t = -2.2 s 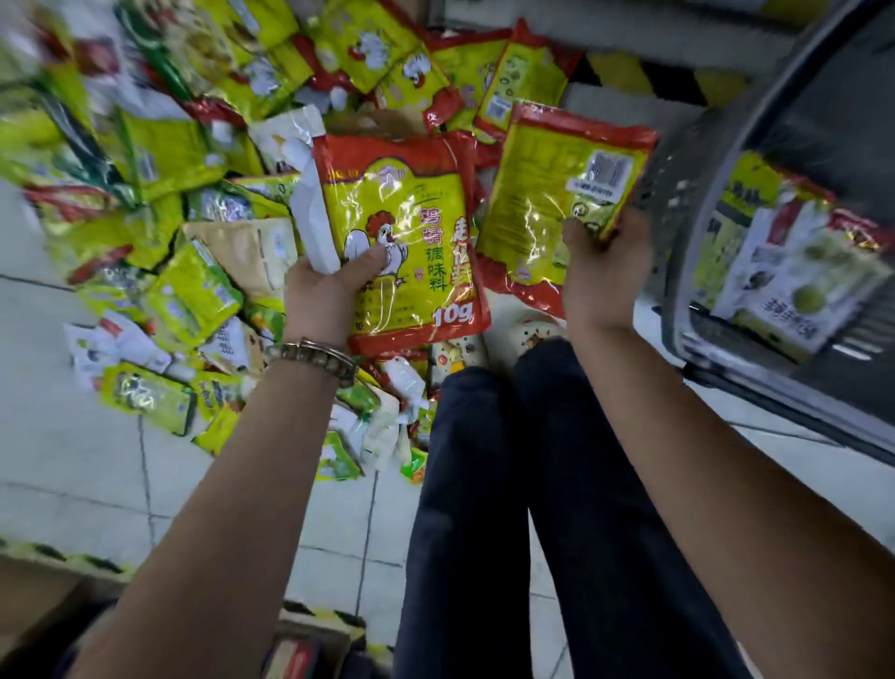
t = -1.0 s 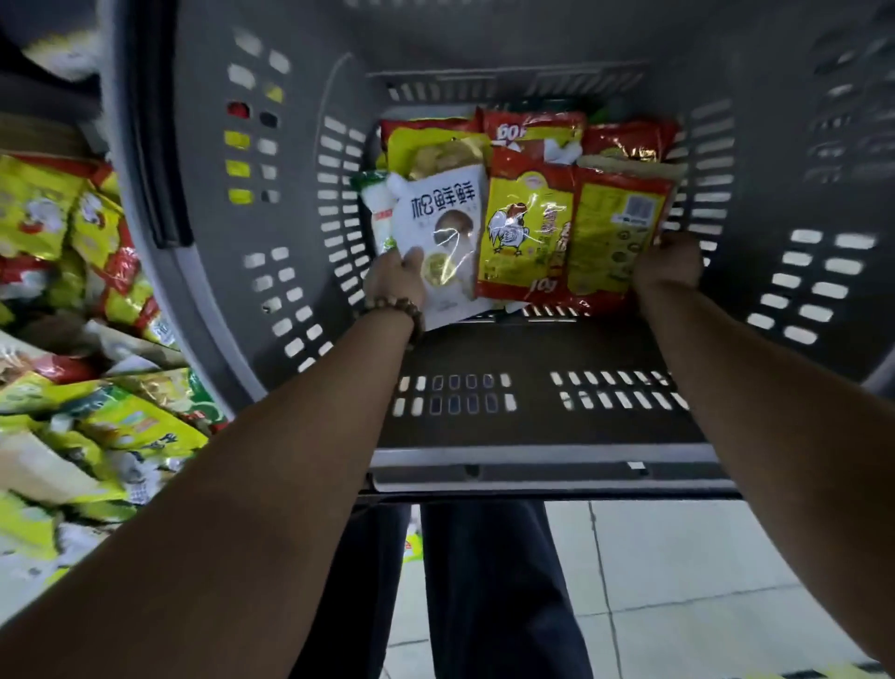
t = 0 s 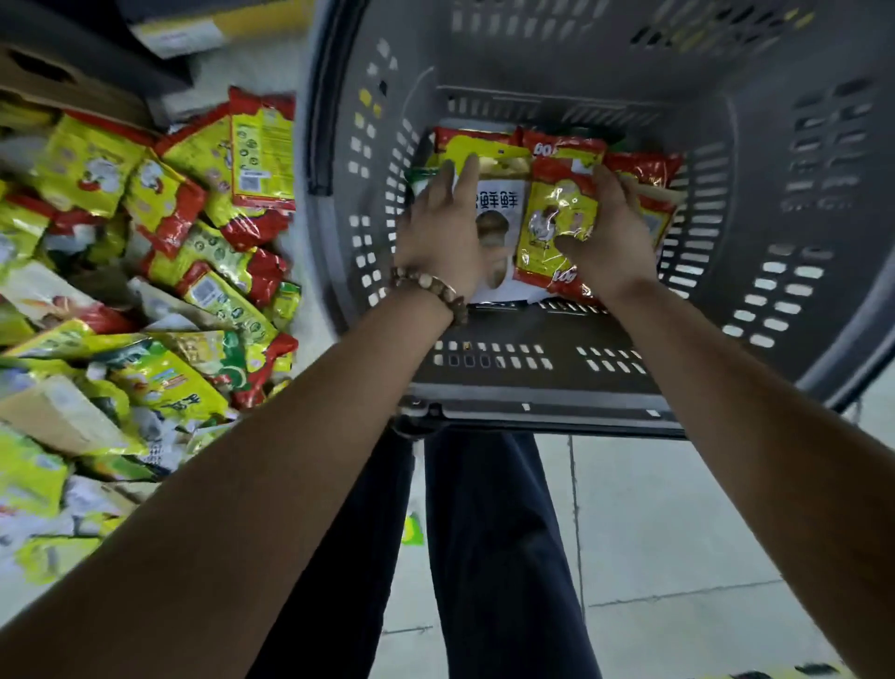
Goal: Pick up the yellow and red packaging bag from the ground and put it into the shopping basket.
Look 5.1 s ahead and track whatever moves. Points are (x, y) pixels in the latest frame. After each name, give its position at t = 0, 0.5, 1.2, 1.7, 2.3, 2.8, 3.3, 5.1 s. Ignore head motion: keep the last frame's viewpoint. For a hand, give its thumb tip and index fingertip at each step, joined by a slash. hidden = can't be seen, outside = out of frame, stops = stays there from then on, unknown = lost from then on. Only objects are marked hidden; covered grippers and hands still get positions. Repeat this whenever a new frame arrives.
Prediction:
yellow and red chicken seasoning bag: (225, 304) (225, 304) (231, 304) (265, 294) (224, 302) (211, 303) (141, 319) outside
yellow and red chicken seasoning bag: (263, 154) (263, 154) (263, 154) (263, 154) (269, 152) (289, 145) (214, 306) (201, 213)
yellow and red chicken seasoning bag: (164, 199) (164, 199) (164, 199) (164, 199) (164, 199) (164, 199) (164, 199) (293, 307)
yellow and green spouted chicken pouch: (213, 357) (213, 357) (230, 343) (231, 339) (231, 348) stops
left hand: (498, 239)/(467, 143) (136, 353)/(66, 289) (204, 383)/(193, 374) (208, 372)/(202, 359) (220, 317)/(215, 314) (217, 314)/(199, 313) (198, 321)/(197, 320) (137, 333)/(146, 340)
right hand: (562, 236)/(598, 161) (206, 311)/(207, 205) (239, 327)/(243, 307) (269, 293)/(263, 289) (305, 194)/(305, 192) (287, 173)/(292, 169) (198, 320)/(200, 311) (304, 290)/(282, 256)

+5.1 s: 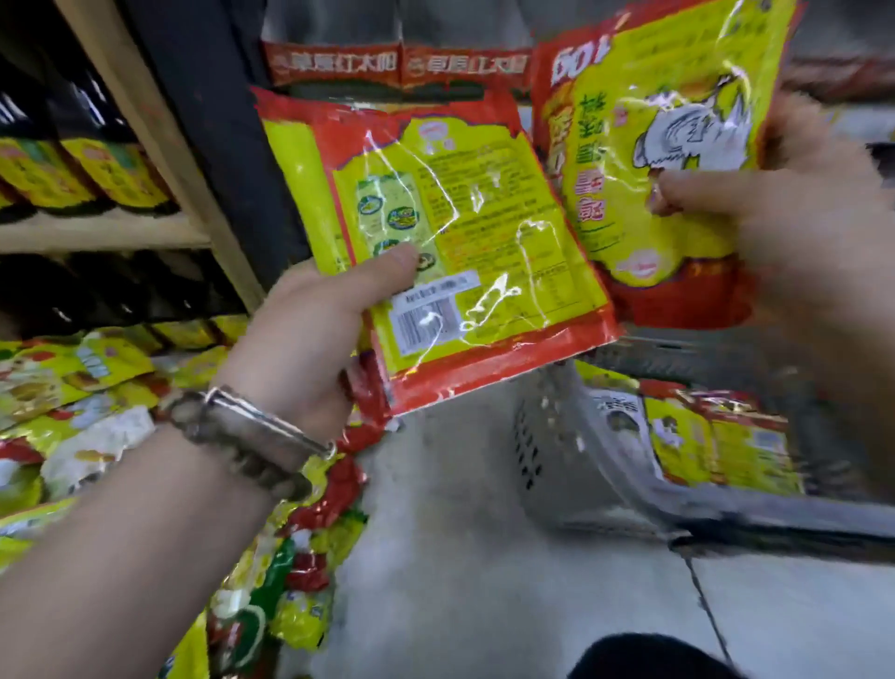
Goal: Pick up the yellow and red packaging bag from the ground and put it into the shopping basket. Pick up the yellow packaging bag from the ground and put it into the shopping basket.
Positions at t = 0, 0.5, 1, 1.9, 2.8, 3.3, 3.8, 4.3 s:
yellow and red chicken seasoning bag: (301, 182) (682, 320) (617, 395) (551, 375) (315, 349) hidden hidden hidden
yellow and red chicken seasoning bag: (461, 245) (681, 394) (676, 396) (614, 385) hidden hidden hidden hidden
yellow and red chicken seasoning bag: (664, 154) (760, 398) (746, 403) (700, 393) hidden hidden hidden hidden
yellow and red spouted pouch: hidden hidden hidden hidden (268, 477) (268, 477) (278, 482) (258, 439)
left hand: (425, 259)/(436, 261) (703, 371)/(667, 352) (600, 387)/(600, 329) (584, 421)/(574, 376) (279, 323)/(259, 276) (228, 476)/(206, 439) (244, 488)/(229, 458) (266, 445)/(244, 436)
right hand: (638, 187)/(667, 112) (745, 395)/(743, 378) (732, 400)/(747, 371) (622, 424)/(618, 379) (319, 268)/(327, 210) (302, 451)/(319, 432) (266, 475)/(296, 446) (271, 419)/(271, 400)

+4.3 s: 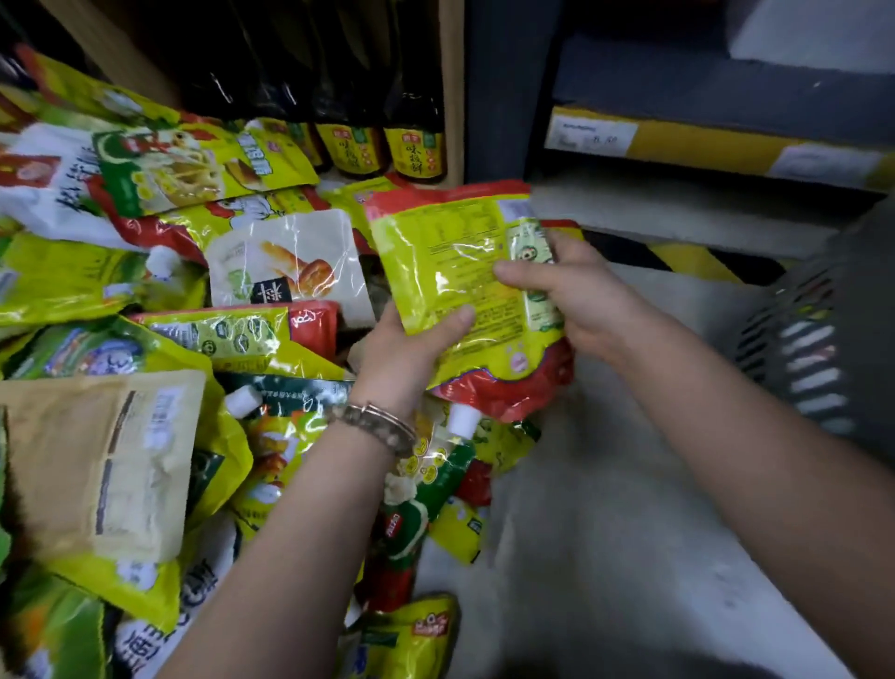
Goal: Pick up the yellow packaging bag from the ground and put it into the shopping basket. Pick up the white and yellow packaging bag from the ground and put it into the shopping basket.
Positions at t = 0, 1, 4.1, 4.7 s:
yellow and red spouted pouch: (473, 297) (424, 311) outside outside
yellow and red spouted pouch: (564, 231) (548, 278) outside outside
left hand: (489, 308)/(438, 289) (429, 320)/(418, 305) outside unknown
right hand: (486, 273)/(487, 247) (550, 287)/(571, 274) outside unknown

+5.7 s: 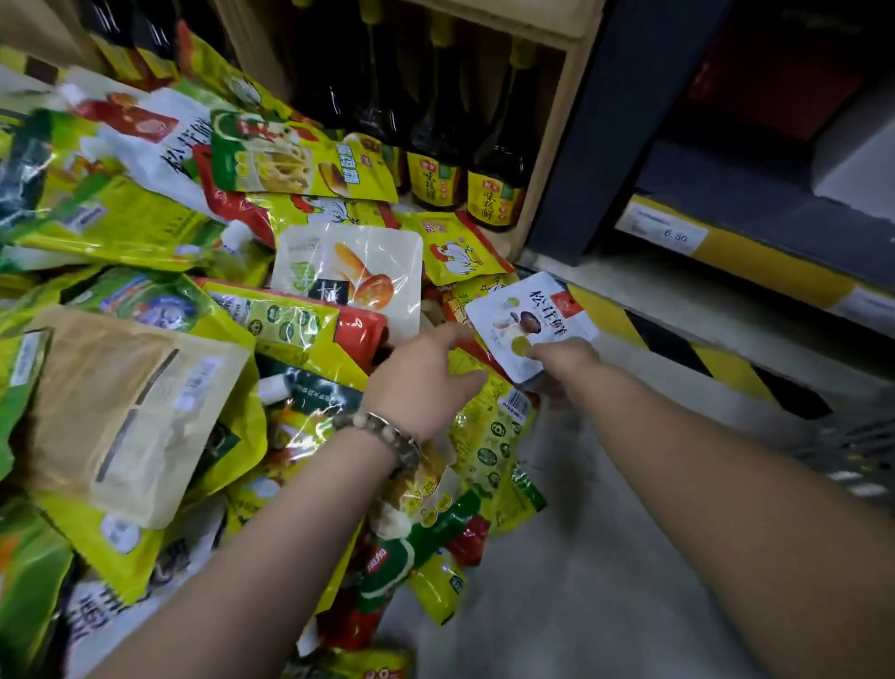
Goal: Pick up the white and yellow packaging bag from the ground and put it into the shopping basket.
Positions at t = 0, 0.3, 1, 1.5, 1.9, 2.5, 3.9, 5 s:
white matsutake bag with red label: (531, 322) (536, 315) (397, 345) (243, 369) (304, 352) hidden hidden hidden
cream mushroom seasoning pouch: (350, 277) (350, 277) (350, 277) (415, 261) (485, 332) (334, 332) (262, 381) hidden
yellow and green spouted chicken pouch: (420, 518) (420, 518) (420, 518) (420, 518) (420, 518) (420, 518) (566, 318) outside
left hand: (484, 372)/(475, 325) (484, 366)/(481, 334) (380, 360)/(386, 346) (243, 395)/(239, 377) (295, 368)/(298, 351) (325, 342)/(311, 331) (234, 383)/(231, 355) outside
right hand: (522, 345)/(535, 355) (535, 333)/(543, 330) (462, 323)/(457, 323) (474, 252)/(473, 277) (571, 257)/(559, 271) (493, 301)/(481, 308) (591, 305)/(601, 276) outside

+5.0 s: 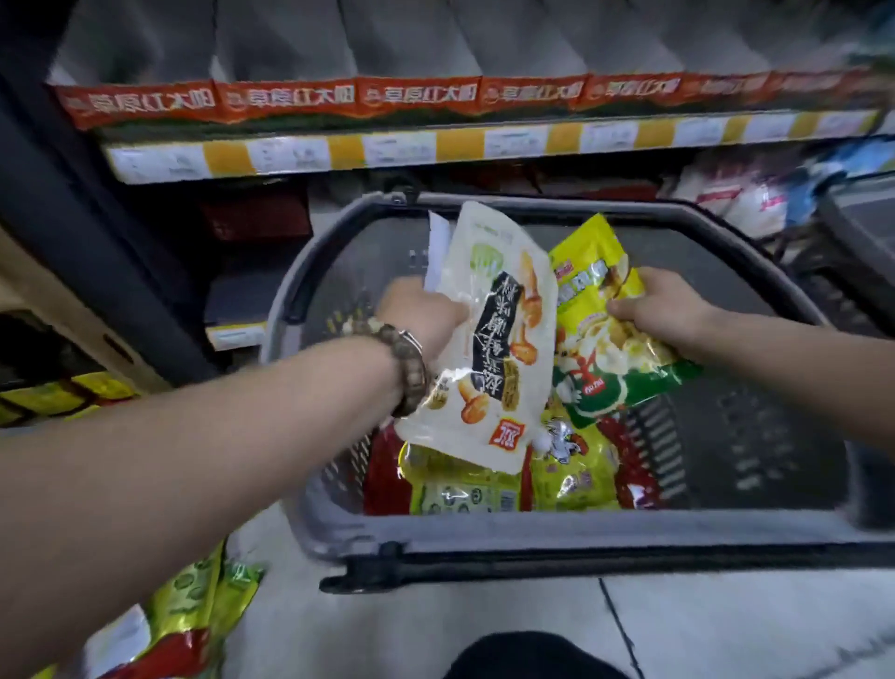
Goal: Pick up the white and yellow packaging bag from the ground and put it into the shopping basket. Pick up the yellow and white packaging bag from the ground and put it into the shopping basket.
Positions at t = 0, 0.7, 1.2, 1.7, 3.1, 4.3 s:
white matsutake bag with red label: (439, 252) hidden hidden (448, 399) stops
cream mushroom seasoning pouch: (489, 336) (518, 401) (520, 404) (512, 412) stops
yellow and green spouted chicken pouch: (608, 322) (620, 374) (618, 419) stops
left hand: (466, 303)/(457, 301) (489, 417)/(459, 357) unknown
right hand: (611, 311)/(607, 306) (525, 405)/(547, 343) (537, 463)/(526, 394) (517, 362)/(510, 333) outside/(31, 657) (76, 670)/(86, 577)

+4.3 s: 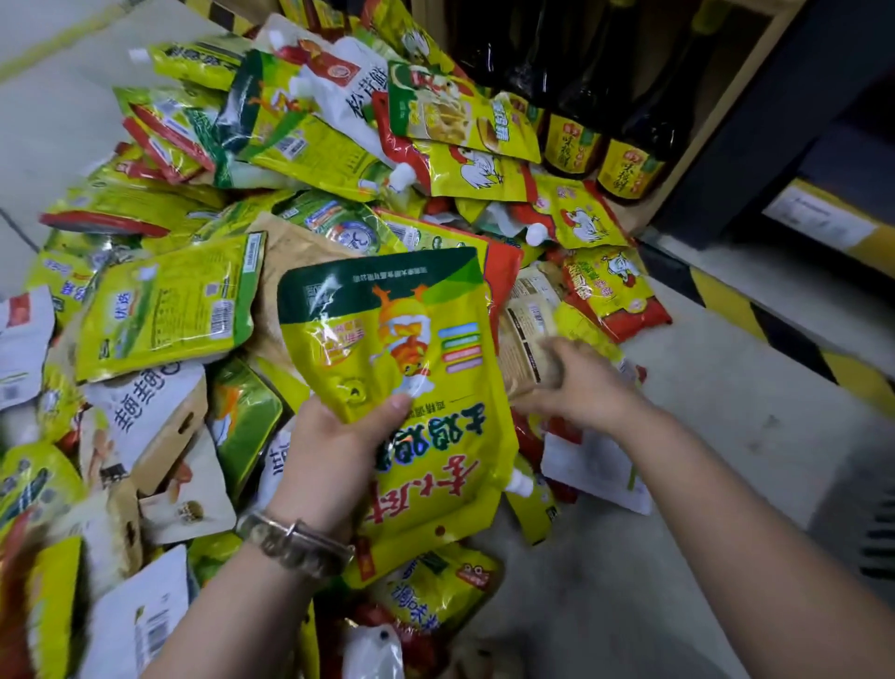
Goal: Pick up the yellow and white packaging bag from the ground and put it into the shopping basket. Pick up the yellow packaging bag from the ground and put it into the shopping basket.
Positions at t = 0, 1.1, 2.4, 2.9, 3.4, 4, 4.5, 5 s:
yellow pouch with dark green band: (403, 406) (455, 408) (255, 418) (865, 173) outside outside outside outside
white matsutake bag with red label: (598, 465) (706, 398) (269, 350) hidden hidden outside outside outside
tan kraft paper bag: (287, 273) (287, 273) (407, 229) hidden hidden outside outside outside
left hand: (412, 395)/(415, 383) (463, 386)/(459, 377) (225, 350)/(239, 336) unknown
right hand: (510, 405)/(538, 333) (721, 369)/(679, 352) (419, 217)/(430, 201) unknown

